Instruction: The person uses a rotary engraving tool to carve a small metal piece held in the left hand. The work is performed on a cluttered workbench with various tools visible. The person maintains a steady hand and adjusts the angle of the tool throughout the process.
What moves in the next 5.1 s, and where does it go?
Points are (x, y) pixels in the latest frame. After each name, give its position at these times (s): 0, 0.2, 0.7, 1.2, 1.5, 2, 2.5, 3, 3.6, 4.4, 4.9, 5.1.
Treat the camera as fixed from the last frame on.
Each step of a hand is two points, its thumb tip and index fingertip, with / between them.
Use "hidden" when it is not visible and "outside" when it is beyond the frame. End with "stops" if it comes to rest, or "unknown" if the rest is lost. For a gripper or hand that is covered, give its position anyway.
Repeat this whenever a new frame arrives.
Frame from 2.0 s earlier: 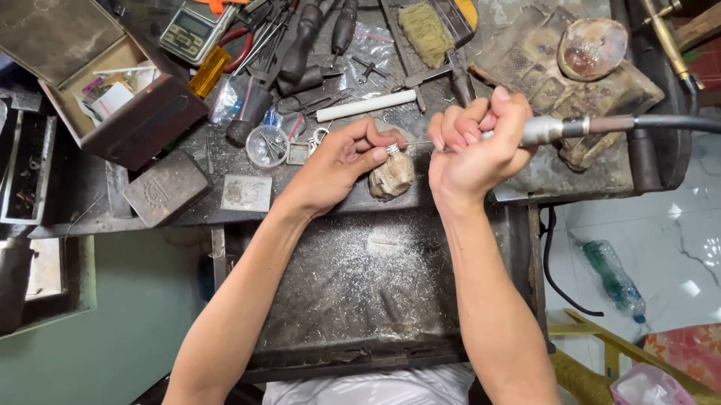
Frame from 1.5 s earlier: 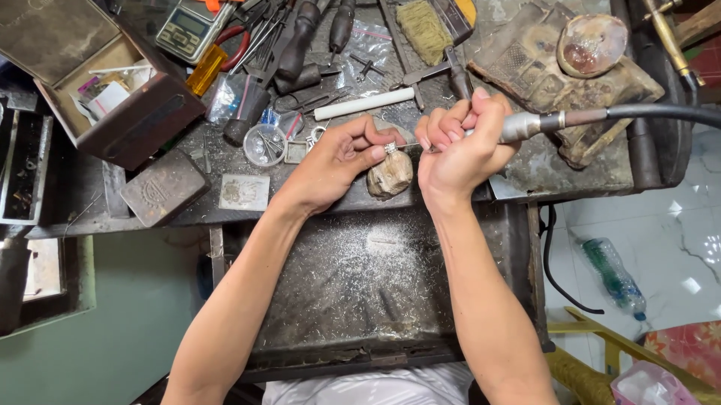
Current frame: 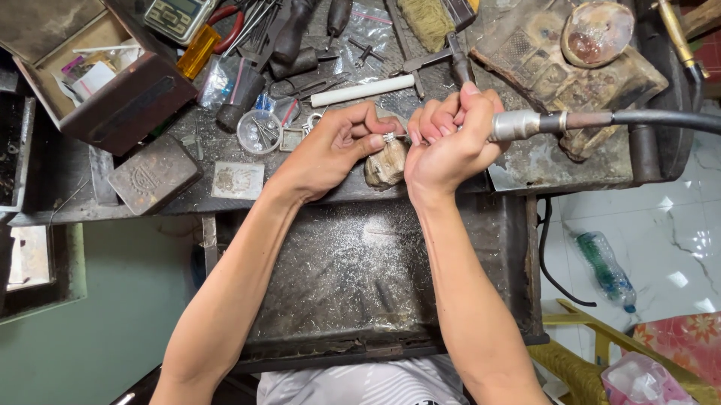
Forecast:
left hand: (388, 139)/(387, 139) (388, 140)/(387, 140) (388, 139)/(389, 139) (385, 139)/(386, 139) (385, 139)/(386, 139) (384, 140)/(385, 138) (384, 140)/(384, 138) (384, 141)/(384, 138) (387, 140)/(390, 140) (386, 138)/(371, 142) stops

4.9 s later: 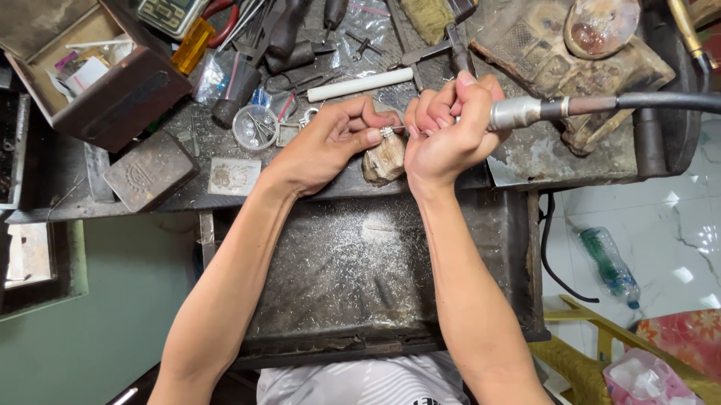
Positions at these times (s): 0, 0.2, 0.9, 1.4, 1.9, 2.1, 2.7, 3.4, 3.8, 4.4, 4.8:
silver rotary engraving handpiece: (505, 114) (509, 117) (504, 64) (528, 88) (515, 118) (510, 120) (510, 130) (502, 122) (503, 119) (501, 113) (502, 110)
left hand: (383, 135)/(368, 135) (384, 136)/(369, 136) (379, 133)/(378, 131) (382, 134)/(382, 129) (384, 134)/(389, 132) (384, 134)/(387, 134) stops
right hand: (461, 83)/(463, 116) (467, 83)/(467, 116) (474, 28)/(472, 60) (490, 52)/(489, 85) (474, 75)/(470, 114) (470, 78)/(467, 117) (474, 86)/(469, 123) (458, 81)/(458, 118) (458, 82)/(460, 119) (453, 78)/(458, 115) (452, 78)/(457, 114)

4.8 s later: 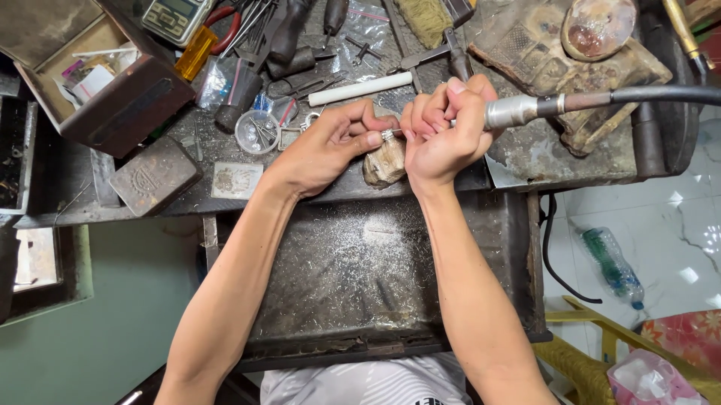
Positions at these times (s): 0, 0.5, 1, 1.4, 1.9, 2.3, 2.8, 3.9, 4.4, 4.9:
silver rotary engraving handpiece: (500, 113) (502, 120) (513, 70) (502, 62) (519, 80) (516, 113) (506, 117) (497, 116) (504, 126) (501, 128)
left hand: (384, 136)/(385, 140) (385, 138)/(386, 136) (378, 137)/(378, 133) (376, 137)/(377, 134) (377, 137)/(380, 134) (382, 139)/(392, 127) (385, 140)/(388, 133) stops
right hand: (450, 81)/(456, 117) (457, 84)/(460, 119) (473, 38)/(474, 68) (469, 29)/(470, 60) (474, 48)/(473, 79) (472, 73)/(470, 113) (461, 80)/(463, 117) (447, 83)/(453, 119) (458, 90)/(461, 125) (457, 92)/(460, 127)

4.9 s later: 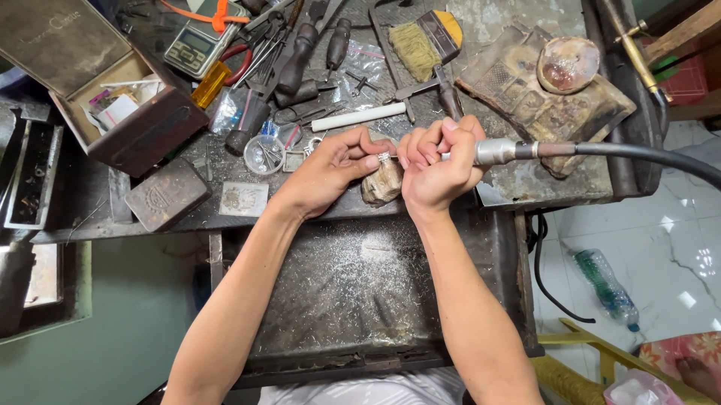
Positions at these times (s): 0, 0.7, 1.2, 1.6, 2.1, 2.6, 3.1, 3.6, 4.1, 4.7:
silver rotary engraving handpiece: (484, 152) (479, 147) (479, 146) (486, 147) (480, 143) (483, 139) (499, 144) (494, 110) (482, 96) (522, 127)
right hand: (445, 120)/(448, 151) (434, 120)/(442, 149) (435, 120)/(442, 148) (443, 118)/(449, 148) (435, 114)/(443, 144) (437, 114)/(445, 143) (457, 114)/(458, 142) (465, 76)/(460, 102) (457, 64)/(449, 91) (517, 75)/(496, 105)

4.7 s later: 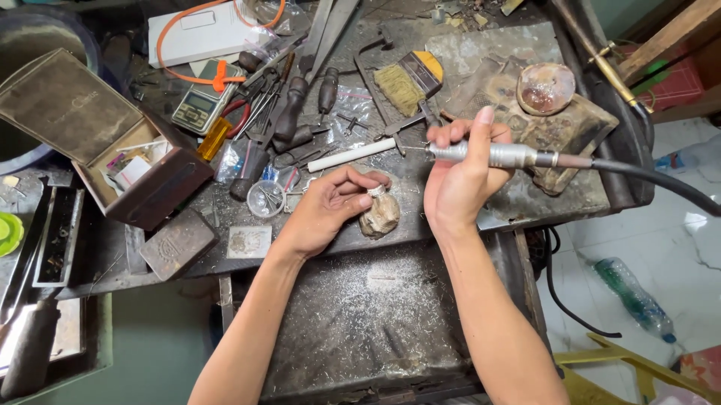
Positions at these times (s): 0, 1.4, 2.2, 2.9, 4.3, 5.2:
silver rotary engraving handpiece: (501, 155) (461, 171) (476, 151) (480, 141) (473, 177) (472, 180)
right hand: (489, 109)/(475, 137) (420, 144)/(431, 174) (446, 120)/(448, 148) (451, 107)/(450, 135) (436, 147)/(443, 177) (434, 150)/(442, 178)

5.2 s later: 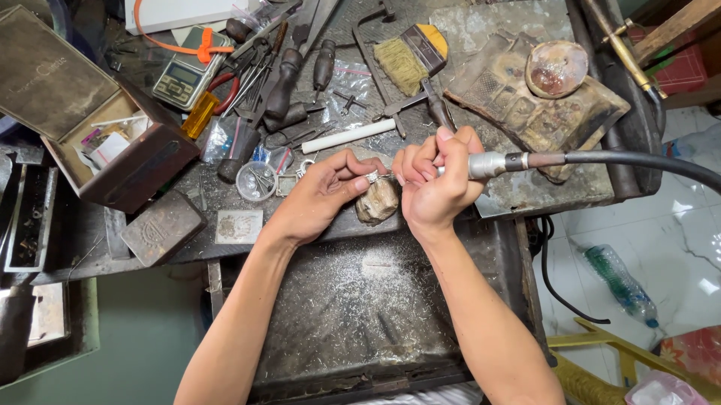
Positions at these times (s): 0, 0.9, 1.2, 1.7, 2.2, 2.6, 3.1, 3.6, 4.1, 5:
silver rotary engraving handpiece: (478, 165) (470, 166) (469, 164) (466, 166) (468, 164) (466, 162) (472, 163) (469, 161) (465, 152) (484, 163)
right hand: (437, 132)/(446, 163) (428, 131)/(436, 164) (428, 130)/(436, 162) (425, 131)/(433, 162) (425, 131)/(434, 162) (422, 130)/(432, 162) (427, 133)/(437, 163) (423, 131)/(434, 162) (417, 126)/(430, 158) (443, 127)/(446, 160)

